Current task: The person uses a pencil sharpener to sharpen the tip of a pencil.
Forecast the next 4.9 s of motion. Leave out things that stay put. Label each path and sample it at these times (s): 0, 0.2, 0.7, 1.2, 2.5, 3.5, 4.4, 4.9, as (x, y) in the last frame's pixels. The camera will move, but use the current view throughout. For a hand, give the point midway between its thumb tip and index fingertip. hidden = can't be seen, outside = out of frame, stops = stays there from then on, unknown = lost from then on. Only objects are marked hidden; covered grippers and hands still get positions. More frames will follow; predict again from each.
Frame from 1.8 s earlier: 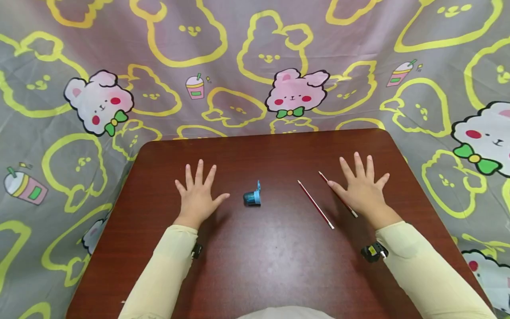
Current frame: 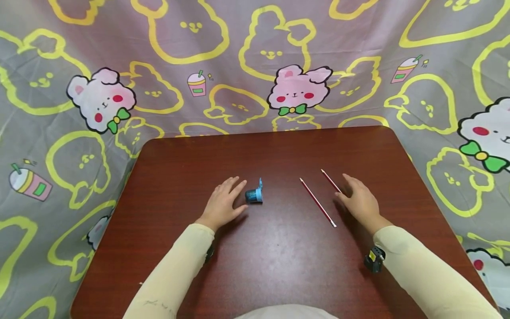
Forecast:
blue pencil sharpener: (254, 195) (254, 195) (254, 195) (257, 194) (257, 194) (247, 185) (249, 184) (251, 185)
red and white striped pencil: (339, 190) (339, 190) (339, 190) (339, 189) (338, 185) (336, 177) (322, 174) (314, 175)
left hand: (246, 194) (249, 196) (253, 198) (260, 199) (259, 198) (249, 190) stops
right hand: (340, 184) (341, 186) (341, 189) (339, 190) (341, 188) (341, 181) (328, 177) (322, 178)

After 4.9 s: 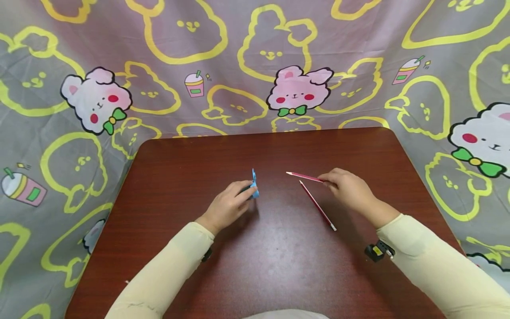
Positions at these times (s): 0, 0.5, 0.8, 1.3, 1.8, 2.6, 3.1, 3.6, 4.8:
blue pencil sharpener: (251, 190) (256, 190) (257, 190) (258, 190) (260, 192) (261, 195) (259, 193) (252, 190) (256, 193)
red and white striped pencil: (315, 179) (307, 186) (301, 187) (295, 189) (291, 190) (290, 191) (288, 190) (283, 183) (286, 192)
left hand: (252, 194) (256, 195) (257, 195) (259, 196) (261, 197) (262, 199) (261, 197) (254, 195) (258, 197)
right hand: (322, 182) (317, 187) (311, 187) (303, 188) (299, 189) (297, 192) (295, 189) (302, 181) (310, 197)

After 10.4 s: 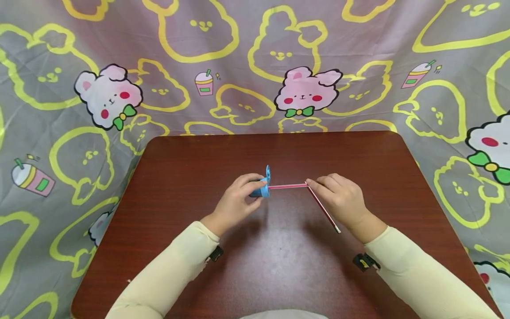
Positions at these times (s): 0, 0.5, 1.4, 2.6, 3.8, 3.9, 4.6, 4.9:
right hand: (311, 182) (308, 200) (306, 181) (308, 200) (308, 194) (308, 200) (304, 191) (304, 188)

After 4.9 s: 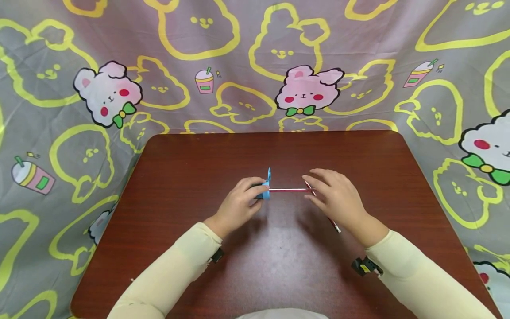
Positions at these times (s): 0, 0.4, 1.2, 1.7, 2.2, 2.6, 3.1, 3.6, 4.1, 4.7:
red and white striped pencil: (292, 190) (291, 188) (295, 198) (296, 191) (291, 186) (291, 192) (294, 201) (295, 193) (291, 187) (290, 196)
right hand: (305, 187) (307, 186) (308, 204) (303, 184) (306, 186) (308, 190) (309, 208) (302, 193) (306, 187) (306, 197)

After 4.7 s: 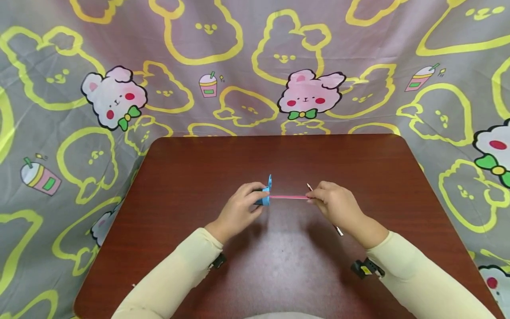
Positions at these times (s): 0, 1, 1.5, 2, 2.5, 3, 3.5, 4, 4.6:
right hand: (307, 199) (310, 208) (307, 184) (310, 188) (309, 210) (306, 203) (319, 181) (318, 187) unknown

